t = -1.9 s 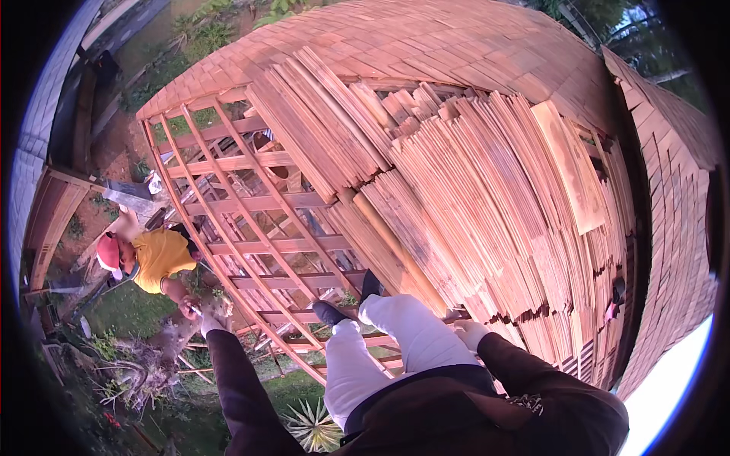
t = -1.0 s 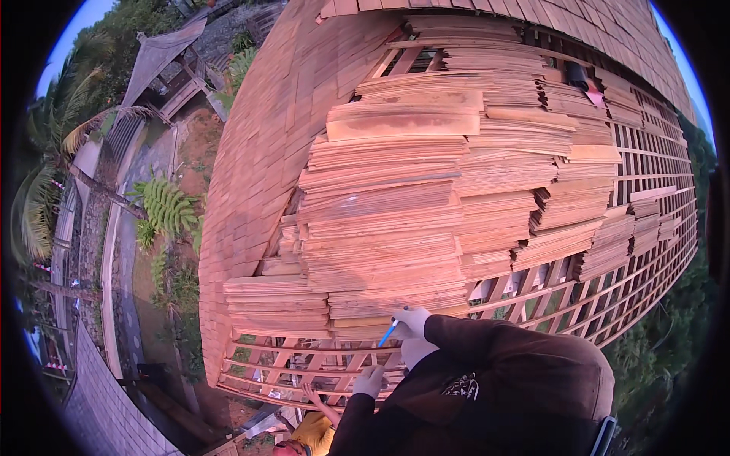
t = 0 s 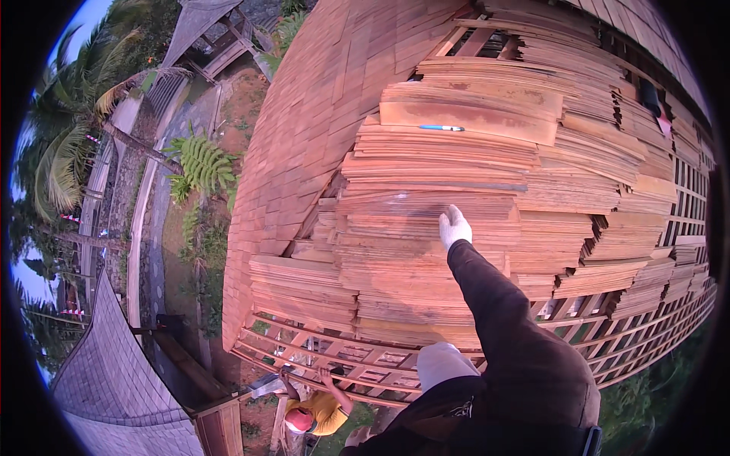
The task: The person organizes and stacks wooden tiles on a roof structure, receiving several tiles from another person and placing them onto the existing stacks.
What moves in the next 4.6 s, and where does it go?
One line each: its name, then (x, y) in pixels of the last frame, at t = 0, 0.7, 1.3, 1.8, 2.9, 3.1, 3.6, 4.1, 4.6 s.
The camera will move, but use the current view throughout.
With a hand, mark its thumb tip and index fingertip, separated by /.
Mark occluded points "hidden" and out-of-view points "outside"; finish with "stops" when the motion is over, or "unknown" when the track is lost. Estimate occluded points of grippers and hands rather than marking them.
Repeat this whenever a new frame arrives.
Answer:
left hand: (368, 427)/(365, 424) (390, 423)/(395, 423) (394, 423)/(391, 418) (409, 434)/(410, 431) (416, 437)/(415, 431) (408, 434)/(410, 429) (396, 446)/(402, 441) (411, 434)/(410, 431) (408, 441)/(405, 438)
right hand: (439, 221)/(446, 213) (433, 259)/(440, 254) (386, 359)/(386, 350) (387, 344)/(391, 335) (420, 336)/(425, 328) (420, 346)/(427, 339) (425, 344)/(429, 334) (433, 340)/(437, 332) (435, 344)/(439, 334)

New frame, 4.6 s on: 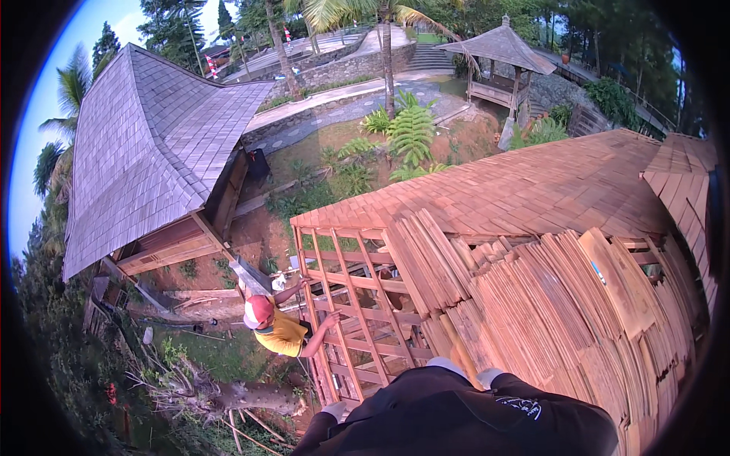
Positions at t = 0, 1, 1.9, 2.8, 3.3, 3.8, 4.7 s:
left hand: (346, 412)/(345, 408) (361, 403)/(358, 400) (357, 398)/(350, 395) (359, 408)/(360, 411) (358, 417)/(361, 413) stops
right hand: (474, 379)/(478, 379) (485, 380)/(485, 384) (485, 380)/(498, 371) (494, 377)/(495, 376) (496, 378)/(496, 380) (491, 392)/(495, 391) (481, 357)/(486, 357)

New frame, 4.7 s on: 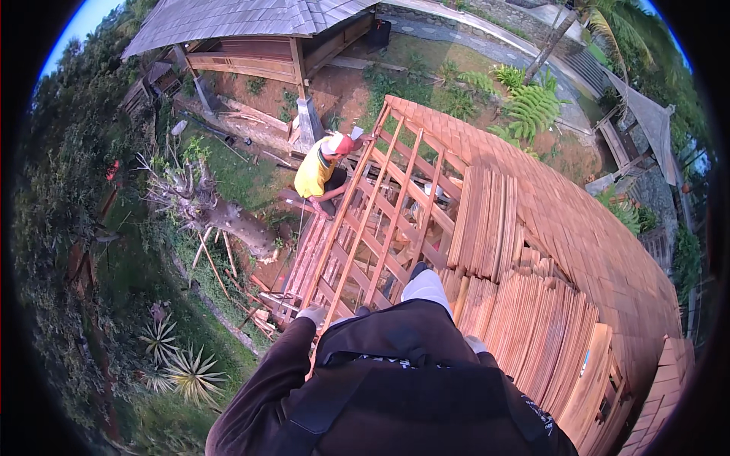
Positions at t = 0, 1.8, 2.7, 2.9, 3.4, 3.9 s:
left hand: (323, 314)/(323, 314) (328, 304)/(324, 305) (327, 308)/(324, 309) (327, 309)/(325, 309) (307, 290)/(317, 297) (296, 239)/(309, 253)
right hand: (462, 337)/(463, 339) (444, 340)/(444, 340) (447, 339)/(446, 341) (451, 340)/(449, 342) (466, 342)/(464, 346) (475, 352)/(478, 351)

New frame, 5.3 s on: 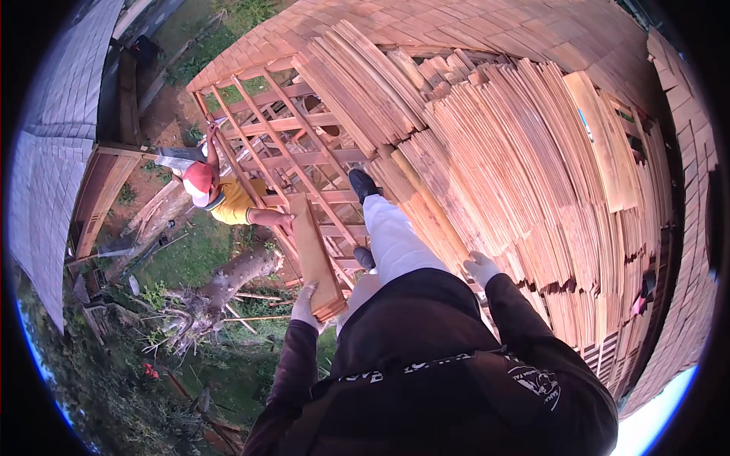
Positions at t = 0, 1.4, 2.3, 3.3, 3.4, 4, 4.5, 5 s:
bundle of wooden tiles: (315, 256) (315, 293) (424, 246) (509, 321) (502, 324) (501, 308) (487, 302) (482, 302)
left hand: (313, 285)/(321, 281) (319, 307)/(318, 302) (334, 325)/(328, 302) (538, 194)/(561, 174) (534, 193)/(561, 174) (538, 186)/(558, 169) stops
right hand: (466, 262)/(470, 254) (467, 236)/(468, 230) (424, 260)/(402, 254) (501, 324)/(496, 320) (494, 326)/(490, 323) (493, 306)/(488, 310) (480, 299)/(472, 308) (475, 297)/(464, 311)

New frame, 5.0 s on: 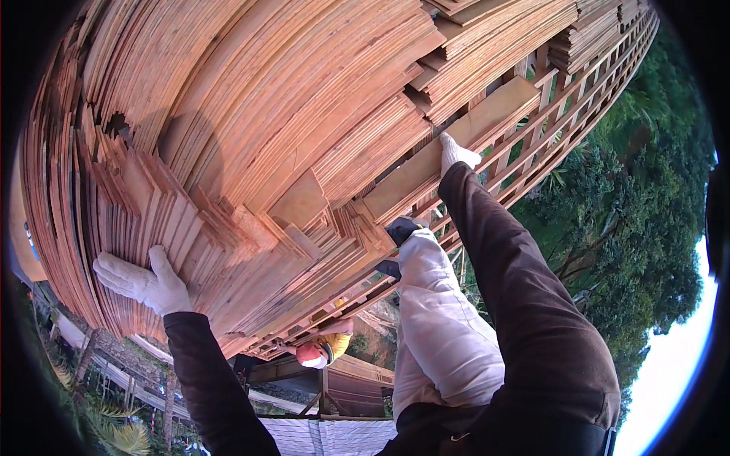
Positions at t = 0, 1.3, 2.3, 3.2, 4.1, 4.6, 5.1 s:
bundle of wooden tiles: (454, 146) (436, 167) stops
left hand: (152, 245)/(101, 252) (163, 230)/(104, 243) (153, 230)/(102, 249) (304, 268)/(260, 294) (306, 265)/(258, 295) (303, 275)/(256, 299) (302, 275)/(255, 302)
right hand: (443, 137)/(467, 153) (343, 155)/(305, 83) (361, 121)/(317, 71) (350, 143)/(305, 79) (351, 132)/(299, 82) (347, 130)/(294, 83) (347, 120)/(295, 70)

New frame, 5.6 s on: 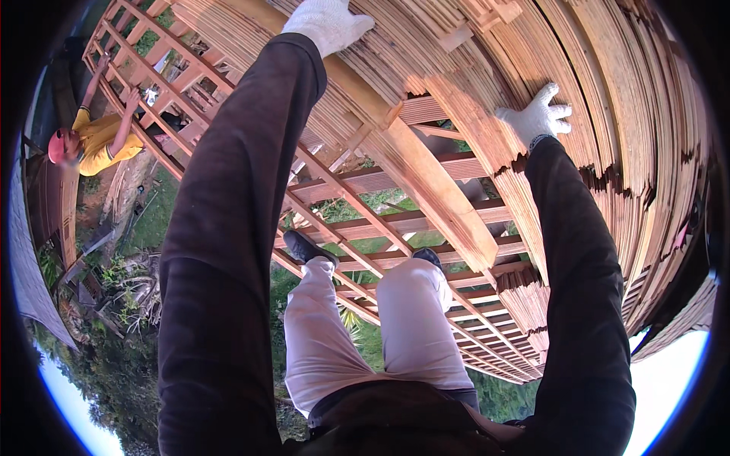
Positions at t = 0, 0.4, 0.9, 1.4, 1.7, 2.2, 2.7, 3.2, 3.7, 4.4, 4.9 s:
bundle of wooden tiles: (440, 194) (440, 194) (440, 194) (440, 194) (440, 194) (422, 179) (427, 184) (424, 181) (435, 190) (457, 261) (435, 198)
single long wooden tile: hidden hidden hidden hidden hidden hidden hidden hidden hidden (423, 225) (309, 342)
left hand: (374, 19)/outside (311, 202)/(293, 186) (326, 208)/(310, 189) (334, 212)/(317, 189) (338, 215)/(323, 192) (337, 222)/(320, 200) (338, 219)/(318, 195) (337, 222)/(320, 200) (341, 219)/(326, 197) (407, 254)/(378, 201) (263, 410)/(218, 368)
right hand: (505, 111)/(558, 88) (503, 111)/(559, 84) (502, 107)/(562, 82) (499, 119)/(544, 93) (495, 132)/(535, 101) (422, 203)/(447, 167) (424, 204)/(446, 167) (429, 204)/(447, 168) (445, 199)/(452, 169) (442, 258)/(439, 220) (439, 221)/(458, 177)

